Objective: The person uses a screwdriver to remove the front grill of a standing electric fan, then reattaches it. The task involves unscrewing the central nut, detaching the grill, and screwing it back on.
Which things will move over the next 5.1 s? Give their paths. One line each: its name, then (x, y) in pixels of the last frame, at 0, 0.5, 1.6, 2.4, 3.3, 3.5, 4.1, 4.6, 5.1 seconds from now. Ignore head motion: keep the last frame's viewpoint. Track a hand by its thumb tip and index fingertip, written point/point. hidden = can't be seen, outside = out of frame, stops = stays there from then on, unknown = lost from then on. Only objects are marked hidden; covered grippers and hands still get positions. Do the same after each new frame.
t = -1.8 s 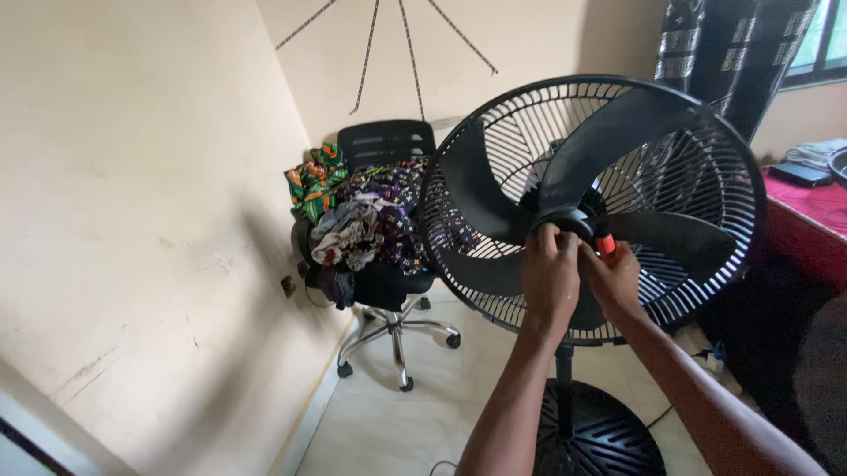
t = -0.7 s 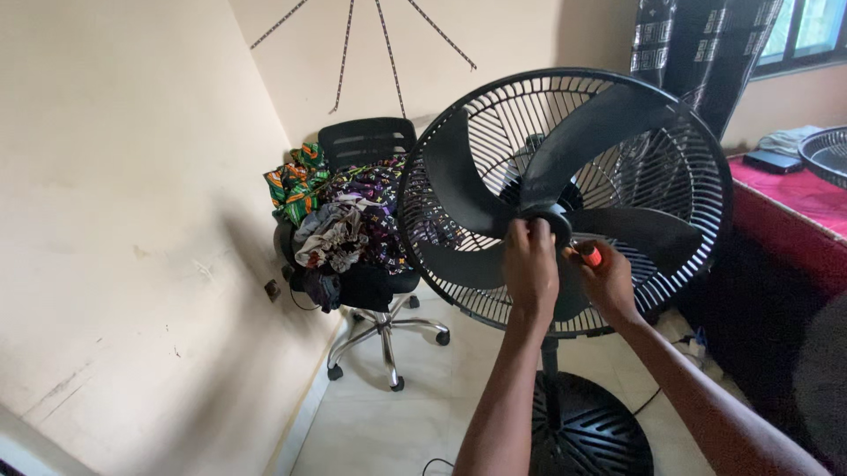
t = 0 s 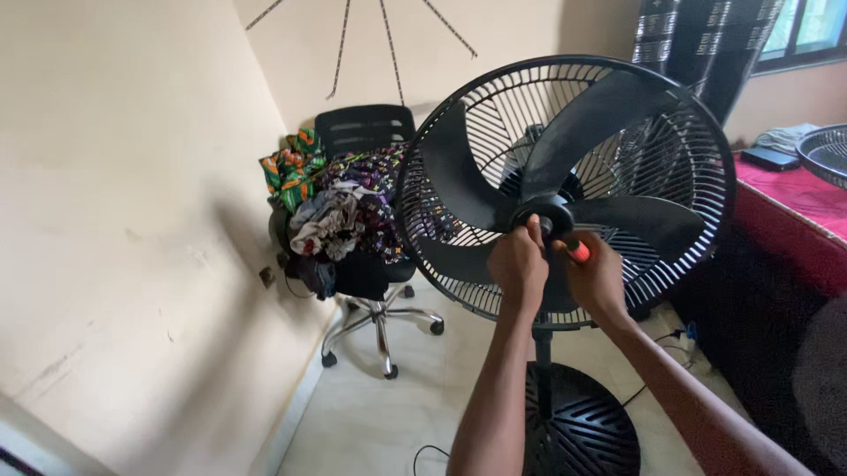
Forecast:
red-handled screwdriver: (574, 249) (568, 233) (588, 216) (576, 216) (562, 229) (558, 232) (595, 223) (572, 224) (595, 223)
black fan blade assembly: (543, 218) (549, 215) (558, 208) (560, 210) (561, 209) (565, 208) (568, 209) stops
black standing fan: (559, 205) (565, 205) (568, 197) (569, 202) stops
left hand: (535, 222)/(530, 244) (553, 182)/(543, 181) (551, 210)/(523, 199) (548, 206)/(525, 194) (545, 212)/(525, 203) (533, 204)/(525, 206) (547, 222)/(528, 217) stops
right hand: (558, 250)/(567, 245) (548, 232)/(548, 246) (565, 214)/(563, 225) (557, 224)/(564, 218) (556, 233)/(571, 210) (564, 235)/(570, 220) (573, 216)/(564, 236) (563, 230)/(581, 237) (579, 222)/(570, 233)

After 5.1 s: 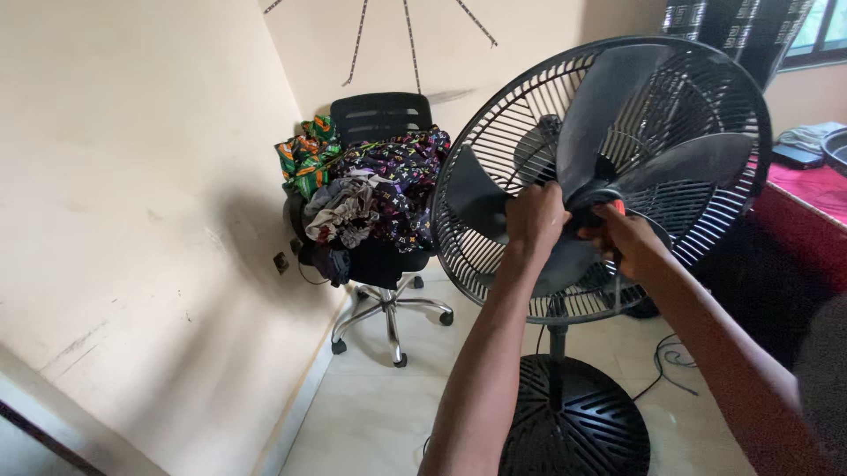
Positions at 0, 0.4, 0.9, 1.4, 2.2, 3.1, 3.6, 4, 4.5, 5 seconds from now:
red-handled screwdriver: (617, 210) (600, 203) (596, 208) (589, 209) (616, 206) (615, 224) (620, 211) (592, 217) (710, 27) outside
left hand: (568, 212)/(551, 205) (566, 212)/(550, 201) (565, 214)/(550, 205) (571, 208)/(543, 199) (564, 202)/(548, 196) (522, 231)/(527, 211) (597, 268)/(576, 244) (591, 244)/(583, 224) (695, 69)/(689, 67) unknown
right hand: (601, 209)/(590, 220) (592, 213)/(599, 229) (577, 214)/(609, 224) (574, 219)/(607, 225) (599, 205)/(594, 229) (607, 238)/(601, 230) (601, 212)/(595, 227) (574, 208)/(565, 214) outside/(691, 28) unknown

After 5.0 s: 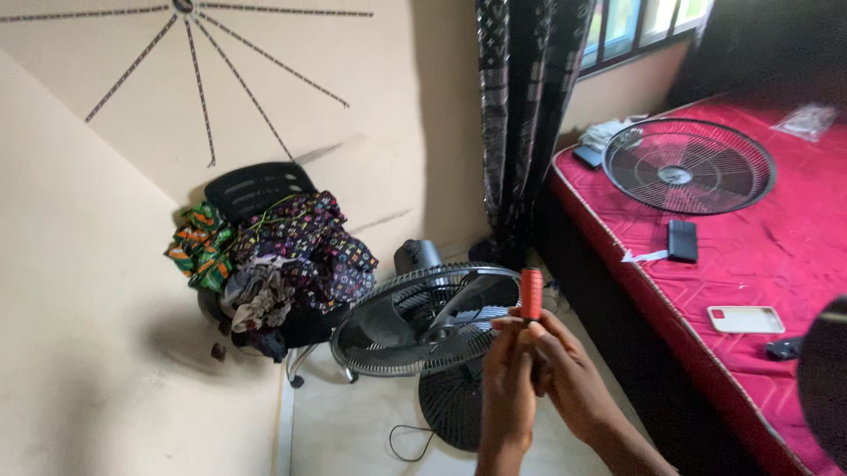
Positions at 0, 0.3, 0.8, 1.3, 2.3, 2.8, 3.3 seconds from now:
red-handled screwdriver: (531, 309) (568, 302) (612, 281) (715, 280) outside outside outside
left hand: (525, 330)/(542, 324) (562, 325)/(572, 318) (595, 303)/(617, 302) (702, 317)/(713, 325) outside outside (846, 189)/outside
right hand: (537, 329)/(512, 313) (575, 325)/(549, 311) (621, 301)/(585, 290) (719, 303)/(671, 293) outside outside outside

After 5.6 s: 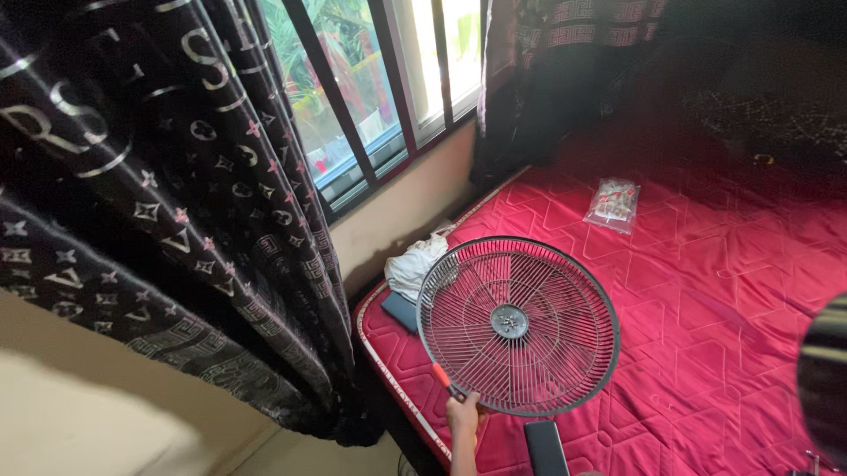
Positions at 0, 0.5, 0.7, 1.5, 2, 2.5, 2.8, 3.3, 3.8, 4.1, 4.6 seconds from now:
red-handled screwdriver: (450, 385) (447, 390) (440, 402) (429, 430) (438, 448) (432, 441) (434, 439) (430, 437) (423, 434) (423, 434) (420, 427)
round front fan grill: (513, 323) (511, 328) (505, 335) (500, 341) stops
small metal screws: (508, 321) (508, 321) (508, 321) (508, 321) (508, 321) (494, 328) (486, 331) (492, 342) (492, 345) hidden hidden
left hand: (477, 387)/(475, 395) (480, 388)/(479, 390) (473, 403)/(472, 403) (460, 431)/(463, 444) (466, 451)/(468, 456) (462, 449)/(462, 446) (463, 448)/(462, 447) (458, 446)/(457, 442) (452, 444)/(452, 444) (452, 444)/(453, 444) (443, 439)/(446, 439)
right hand: (564, 470)/(561, 461) (559, 474)/(555, 464) outside/(558, 473) (512, 389)/(512, 365) (496, 373)/(496, 348) (493, 350)/(487, 336) (496, 354)/(493, 346) (499, 366)/(501, 355) (501, 364)/(501, 357) (505, 365)/(506, 361) (518, 341)/(517, 345)

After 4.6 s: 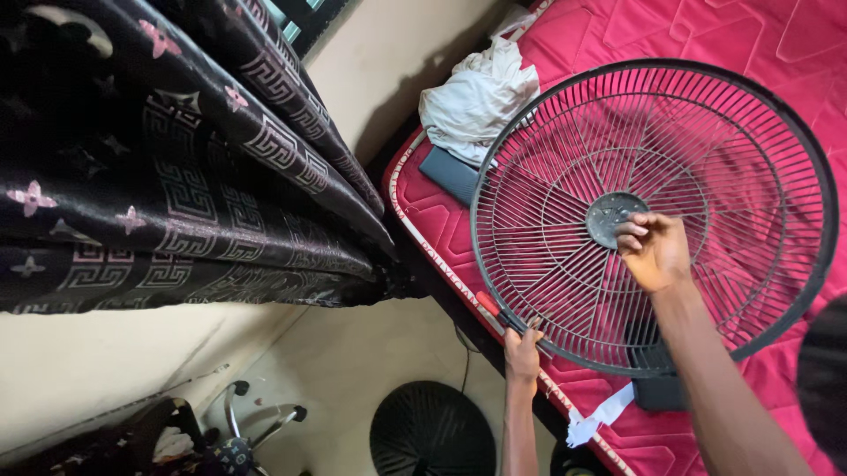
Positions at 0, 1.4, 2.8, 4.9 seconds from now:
red-handled screwdriver: (502, 313) hidden (782, 381) outside
round front fan grill: (625, 219) (626, 226) (663, 238) (663, 238)
left hand: (531, 330)/(534, 327) (530, 329)/(530, 328) (723, 366)/(705, 347) outside
right hand: (656, 216)/(653, 222) (668, 230)/(662, 241) outside outside

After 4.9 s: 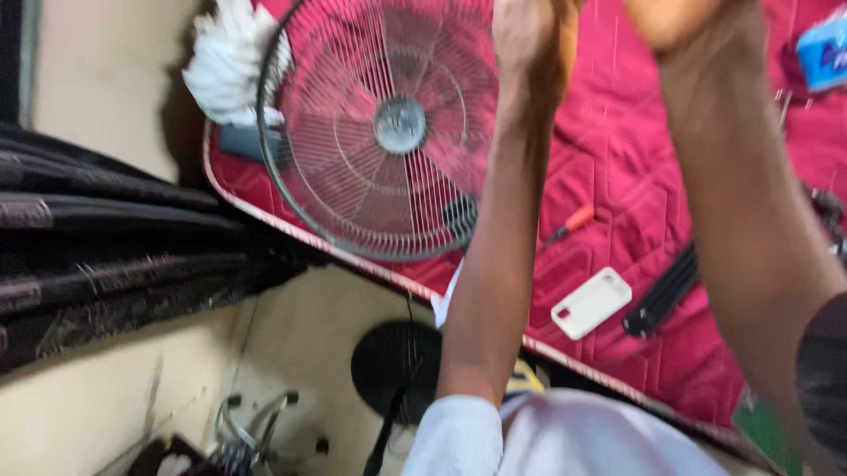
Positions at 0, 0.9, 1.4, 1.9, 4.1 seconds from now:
left hand: outside outside outside outside (498, 64)/(499, 64)

